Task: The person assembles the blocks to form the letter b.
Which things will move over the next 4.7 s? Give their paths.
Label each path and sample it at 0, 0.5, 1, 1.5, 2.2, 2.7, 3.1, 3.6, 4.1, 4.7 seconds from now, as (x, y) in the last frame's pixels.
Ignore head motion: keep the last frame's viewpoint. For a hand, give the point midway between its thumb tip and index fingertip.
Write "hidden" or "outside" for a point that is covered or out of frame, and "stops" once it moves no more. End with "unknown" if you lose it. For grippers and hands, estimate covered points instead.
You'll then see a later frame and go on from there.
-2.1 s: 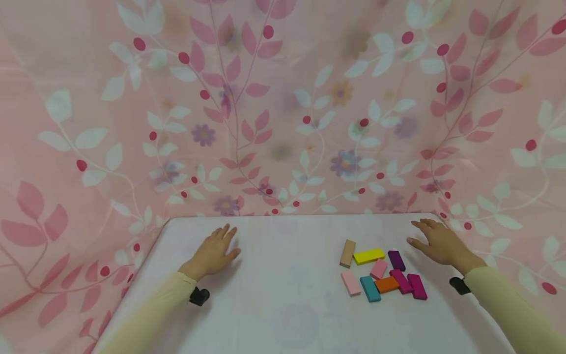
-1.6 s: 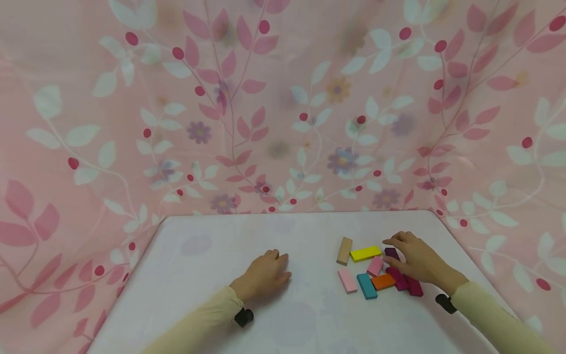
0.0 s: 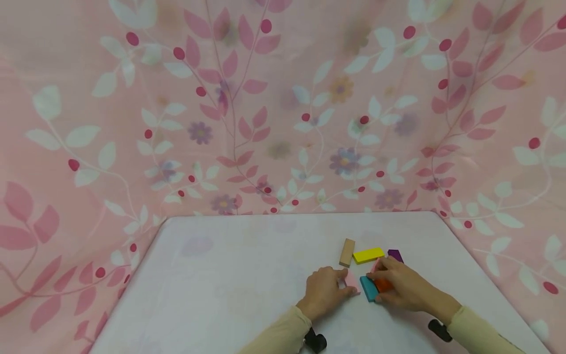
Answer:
light pink block: (352, 282) (351, 283) (342, 288) (332, 294) (317, 301) (313, 303) (307, 304) (300, 299) (298, 296) (296, 294)
teal block: (369, 288) (368, 288) (367, 288) (358, 285) (333, 277) (320, 275) (307, 273) (295, 273) stops
left hand: (353, 283) (351, 286) (341, 290) (331, 296) (317, 303) (312, 305) (306, 304) (298, 299) (297, 295) (293, 292)
right hand: (370, 292) (370, 294) (369, 293) (359, 289) (333, 280) (320, 277) (307, 275) (296, 273) stops

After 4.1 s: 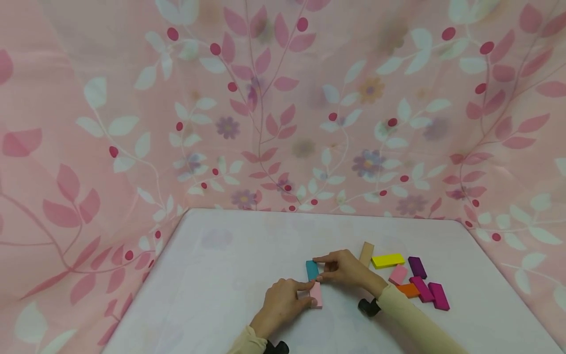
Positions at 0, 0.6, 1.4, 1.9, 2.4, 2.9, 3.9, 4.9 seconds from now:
tan wooden block: (366, 254) (366, 254) (366, 254) (366, 254) (366, 254) (366, 254) (366, 255) (340, 241)
right hand: (314, 271) (314, 271) (315, 271) (316, 272) (317, 275) (335, 258) (366, 254) (340, 240)

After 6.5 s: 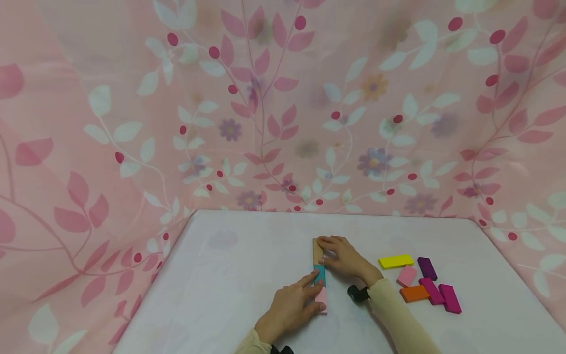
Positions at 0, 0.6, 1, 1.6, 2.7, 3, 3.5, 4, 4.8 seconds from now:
yellow block: (396, 262) (396, 262) (396, 262) (396, 262) (396, 262) (389, 270) (378, 257) (376, 253) (368, 247)
right hand: (317, 251) (317, 251) (318, 251) (317, 252) (383, 248) (388, 262) (372, 247) (381, 250) (370, 248)

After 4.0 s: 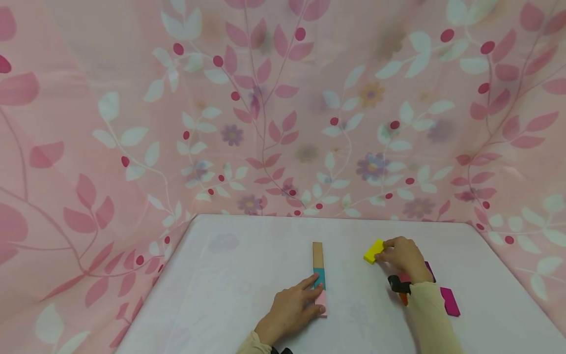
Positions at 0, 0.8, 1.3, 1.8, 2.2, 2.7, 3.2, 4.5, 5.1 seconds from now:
yellow block: (374, 251) (366, 245) (361, 242) (352, 236) (343, 232) (332, 229) (324, 228) (315, 230) (315, 230)
right hand: (380, 252) (369, 251) (363, 245) (355, 238) (345, 235) (335, 230) (326, 228) (317, 231) (316, 230)

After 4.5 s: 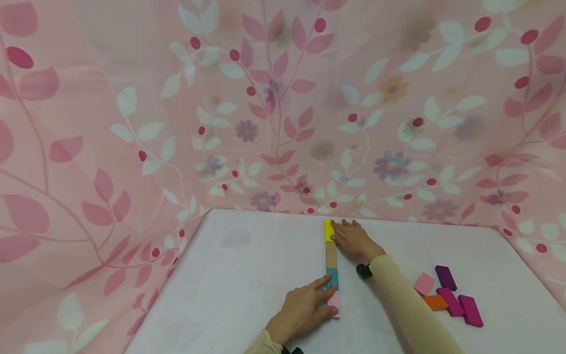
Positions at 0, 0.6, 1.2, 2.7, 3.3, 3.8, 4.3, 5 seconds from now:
pink block: (424, 284) (424, 284) (424, 284) hidden (432, 293) (432, 293) (430, 287) (427, 283)
right hand: (331, 231) (330, 229) (330, 228) (410, 279) (426, 294) (429, 293) (429, 284) (426, 284)

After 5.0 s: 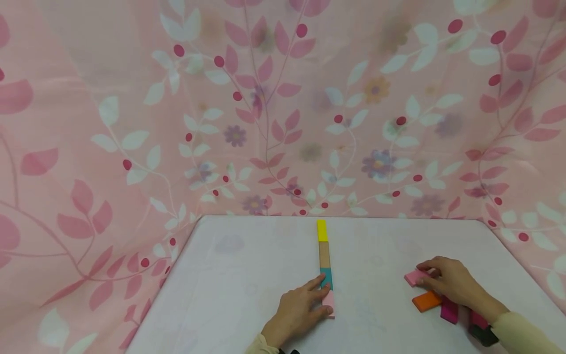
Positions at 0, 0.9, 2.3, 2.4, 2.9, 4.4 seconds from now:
pink block: (416, 277) (399, 265) (366, 258) (365, 258) (357, 256) (340, 255)
right hand: (417, 278) (402, 266) (368, 258) (367, 258) (359, 256) (341, 257)

